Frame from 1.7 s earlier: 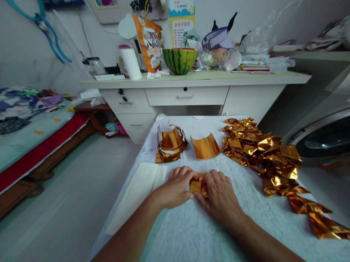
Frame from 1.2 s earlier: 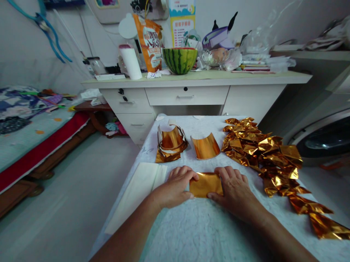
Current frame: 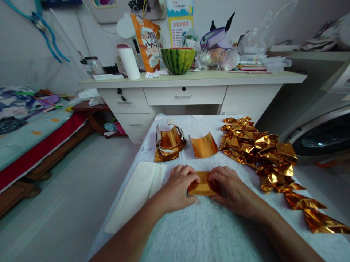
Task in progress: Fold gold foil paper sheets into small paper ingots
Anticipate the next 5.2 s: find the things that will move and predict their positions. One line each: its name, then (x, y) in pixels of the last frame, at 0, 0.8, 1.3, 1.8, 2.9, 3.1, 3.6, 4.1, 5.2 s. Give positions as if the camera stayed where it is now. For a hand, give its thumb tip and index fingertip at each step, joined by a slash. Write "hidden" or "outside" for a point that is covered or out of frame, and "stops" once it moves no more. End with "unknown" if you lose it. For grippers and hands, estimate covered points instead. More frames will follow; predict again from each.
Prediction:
left hand: (198, 202)/(199, 187) (194, 191)/(197, 195) (195, 185)/(195, 190) (194, 183)/(190, 189) (193, 183)/(189, 186) (193, 184)/(189, 185) (191, 183)/(189, 182) (189, 184)/(192, 186) (188, 186)/(190, 184)
right hand: (216, 195)/(212, 188) (216, 190)/(213, 194) (214, 182)/(214, 190) (214, 181)/(216, 187) (214, 181)/(216, 187) (214, 180)/(216, 186) (214, 180)/(216, 183) (206, 183)/(206, 185) (209, 184)/(211, 176)

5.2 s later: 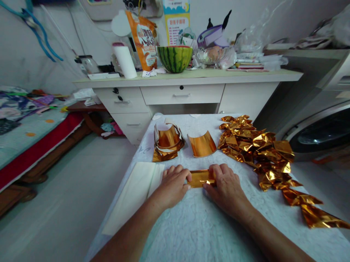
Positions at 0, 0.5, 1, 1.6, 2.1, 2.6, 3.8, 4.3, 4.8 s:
gold foil paper sheet with white back: (200, 179) (201, 179) (201, 178) (201, 178) (200, 176) (202, 175) (205, 171) (203, 171) (200, 168)
left hand: (187, 185)/(189, 183) (186, 185)/(189, 183) (187, 185)/(189, 186) (195, 191)/(194, 184) (198, 182)/(196, 186) (194, 178)/(193, 182) (194, 174)/(186, 158) (192, 171)/(191, 172) (205, 188)/(209, 176)
right hand: (207, 183)/(210, 175) (218, 182)/(216, 168) (225, 177)/(223, 176) (209, 185)/(208, 187) (205, 184)/(204, 187) (211, 178)/(211, 182) (218, 170)/(223, 178) (218, 174)/(220, 176) (215, 174)/(215, 175)

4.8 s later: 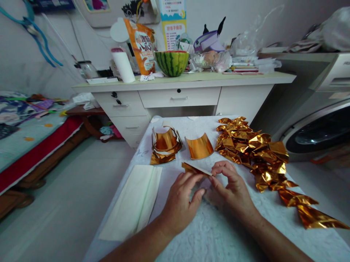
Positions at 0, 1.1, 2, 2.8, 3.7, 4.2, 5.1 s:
gold foil paper sheet with white back: (197, 170) (197, 175) (198, 184) (202, 187) (199, 180) stops
left hand: (201, 190)/(206, 178) (187, 178)/(188, 180) (185, 183)/(190, 182) (206, 207)/(206, 186) (195, 184)/(195, 192) (193, 184)/(195, 187) (194, 184)/(194, 187)
right hand: (212, 176)/(211, 177) (213, 172)/(213, 164) (214, 181)/(207, 180) (220, 193)/(209, 189) (211, 181)/(212, 187) (210, 179)/(211, 170) (206, 177)/(209, 184)

